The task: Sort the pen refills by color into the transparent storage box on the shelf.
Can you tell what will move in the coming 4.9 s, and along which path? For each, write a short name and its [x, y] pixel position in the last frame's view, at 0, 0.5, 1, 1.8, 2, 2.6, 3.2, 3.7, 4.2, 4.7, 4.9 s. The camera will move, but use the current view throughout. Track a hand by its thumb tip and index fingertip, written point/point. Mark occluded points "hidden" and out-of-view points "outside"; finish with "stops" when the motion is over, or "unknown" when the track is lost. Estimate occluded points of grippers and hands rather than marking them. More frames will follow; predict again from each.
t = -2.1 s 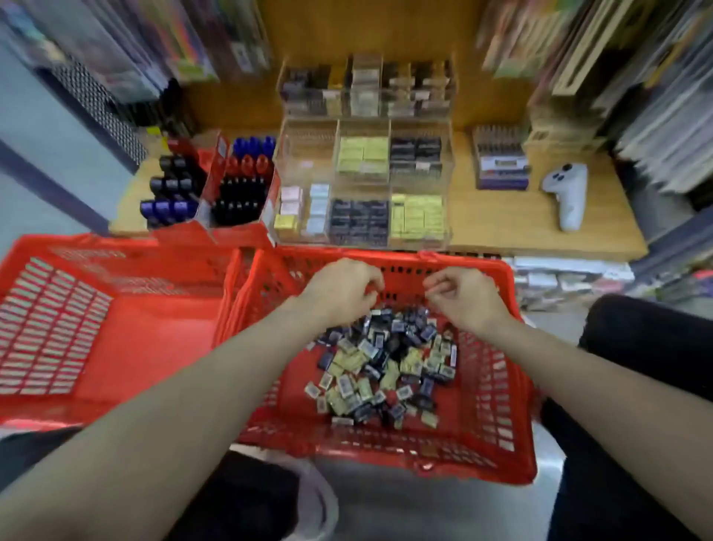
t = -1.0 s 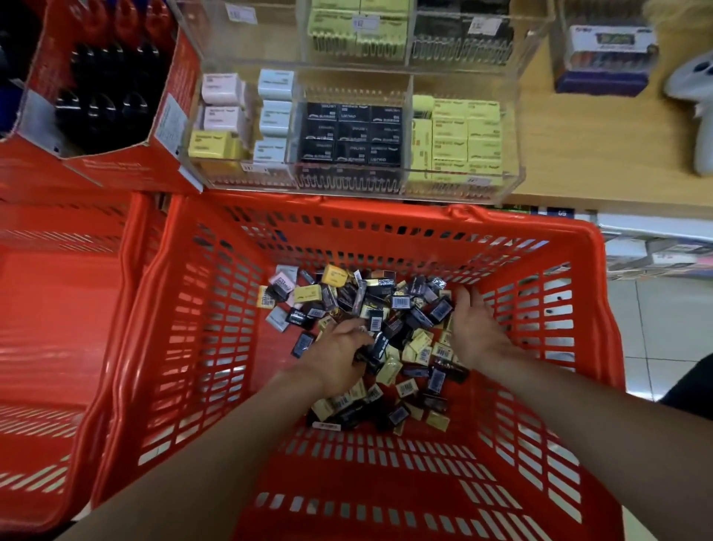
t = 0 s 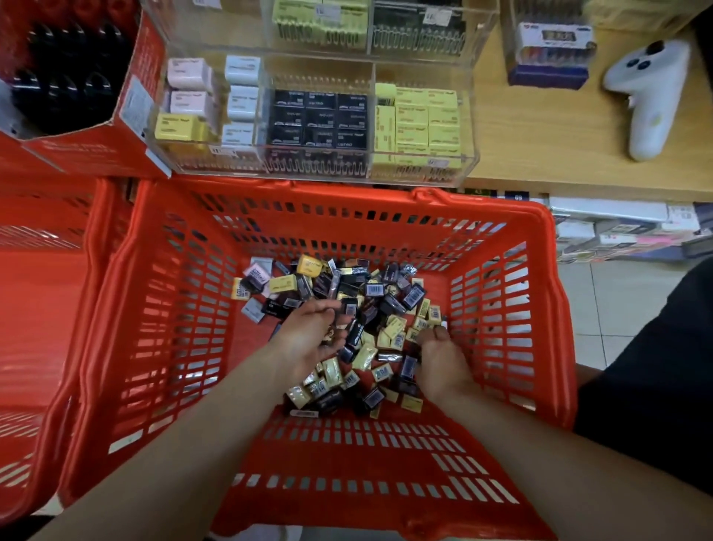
black and gold refill case: hidden hidden hidden hidden hidden [439, 217] outside outside outside outside hidden
black and gold refill case: hidden hidden hidden [331, 307] [320, 306] [285, 189] hidden outside outside outside outside
black and gold refill case: hidden hidden hidden hidden hidden [295, 253] hidden hidden hidden outside outside
left hand: [327, 313]/[342, 307] [340, 325]/[355, 319] [333, 317]/[349, 311] [330, 289]/[343, 278] [318, 273]/[341, 280] [337, 204]/[335, 174] unknown
right hand: [423, 361]/[420, 330] [418, 354]/[421, 337] [387, 315]/[383, 312] [438, 332]/[426, 292] [437, 332]/[421, 298] [420, 255]/[402, 222] unknown

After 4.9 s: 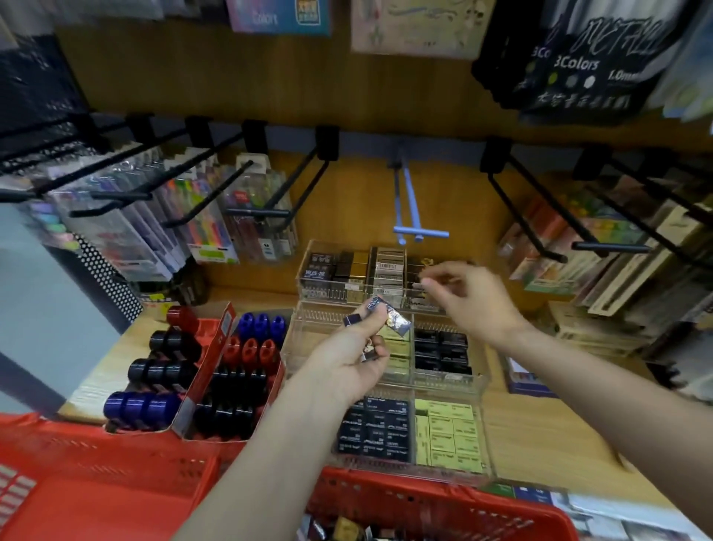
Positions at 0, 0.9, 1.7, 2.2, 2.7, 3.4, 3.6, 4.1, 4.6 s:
black and gold refill case: [390, 317] [468, 286] hidden hidden hidden hidden hidden hidden hidden
black and gold refill case: [367, 346] [377, 340] [419, 297] [429, 283] hidden hidden hidden hidden hidden
left hand: [393, 312]/[385, 312] [371, 314]/[396, 320] [405, 291]/[402, 281] [396, 327]/[402, 276] [389, 365]/[400, 316] outside outside/[366, 536] outside outside
right hand: [422, 283]/[420, 277] [469, 284]/[476, 272] [422, 306]/[425, 295] [426, 280]/[431, 278] [442, 317]/[439, 315] outside outside outside outside

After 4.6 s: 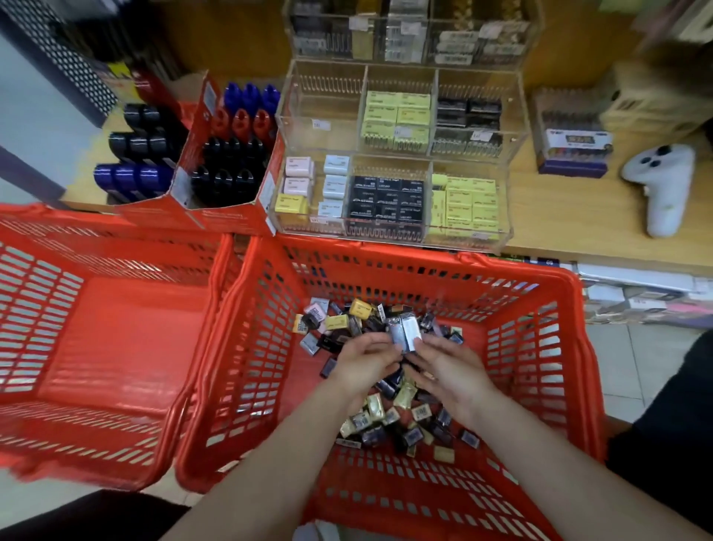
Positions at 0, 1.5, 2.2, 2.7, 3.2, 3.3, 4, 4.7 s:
black and gold refill case: hidden hidden hidden hidden [428, 301] [450, 271] [503, 126] outside
silver and black refill case: [410, 332] [336, 355] hidden hidden [349, 345] [360, 327] [436, 178] [399, 59]
left hand: [402, 347]/[396, 343] [334, 330]/[339, 326] [340, 333]/[343, 339] [329, 331]/[323, 340] [387, 297]/[386, 314] [419, 268]/[417, 278] [527, 65]/[539, 84] [444, 31]/[434, 27]
right hand: [410, 342]/[411, 337] [437, 331]/[444, 342] [337, 362]/[337, 360] [361, 339]/[362, 316] [417, 311]/[423, 284] [437, 281]/[439, 245] [511, 64]/[487, 30] outside

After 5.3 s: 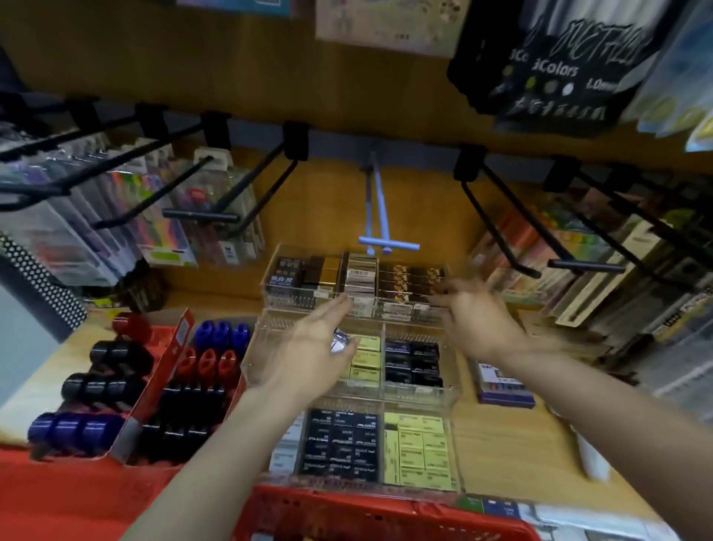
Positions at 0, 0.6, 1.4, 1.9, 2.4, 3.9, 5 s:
silver and black refill case: [339, 341] [356, 357] [397, 315] [365, 280] [353, 284] hidden hidden
silver and black refill case: hidden hidden hidden [308, 317] [320, 324] [362, 290] hidden
black and gold refill case: hidden hidden [353, 359] [328, 337] hidden [323, 324] [410, 275]
left hand: [360, 336]/[355, 290] [353, 331]/[376, 344] [367, 337]/[361, 314] [327, 332]/[318, 312] [321, 327]/[303, 305] [325, 309]/[326, 297] [366, 323]/[372, 278]
right hand: [444, 311]/[428, 295] [352, 359]/[363, 348] [407, 324]/[414, 303] [368, 275]/[385, 271] [357, 270]/[354, 271] [367, 289]/[364, 278] [415, 271]/[417, 264]

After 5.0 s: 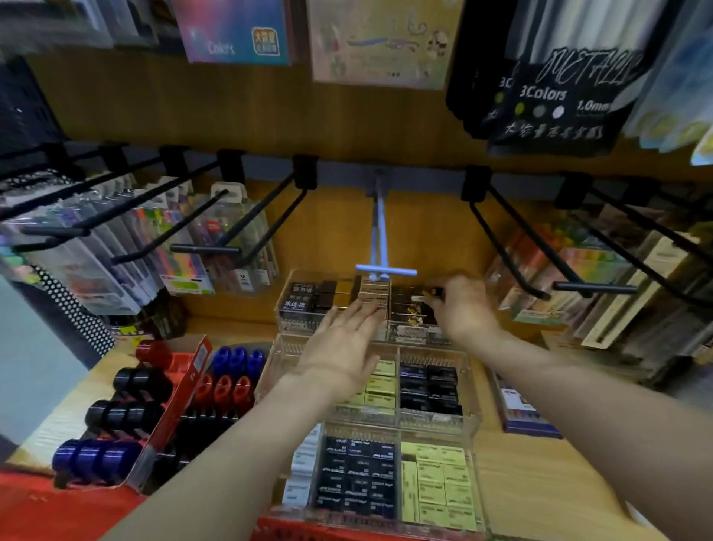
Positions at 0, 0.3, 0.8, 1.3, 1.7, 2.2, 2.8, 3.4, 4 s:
left hand: [379, 348]/[385, 301] [372, 353]/[383, 302] outside outside outside outside outside outside outside
right hand: [428, 293]/[431, 286] [420, 285]/[418, 281] outside outside outside outside outside outside outside

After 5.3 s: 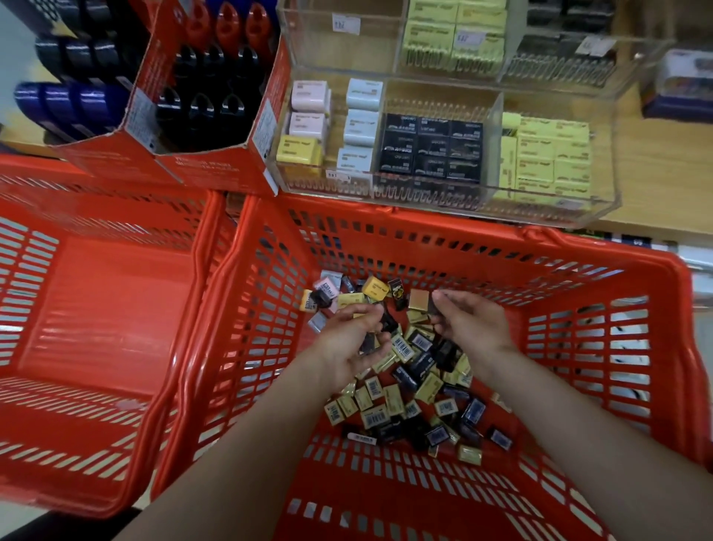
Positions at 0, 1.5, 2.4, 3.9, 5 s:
black and gold refill case: [398, 294] hidden [400, 282] outside outside
bunch of dark refill cases: [377, 332] [369, 316] [363, 311] outside outside
left hand: [385, 308]/[383, 312] [377, 297]/[360, 299] [367, 282]/[365, 282] outside outside
right hand: [435, 295]/[434, 295] [366, 334]/[385, 315] [398, 290]/[404, 274] outside outside

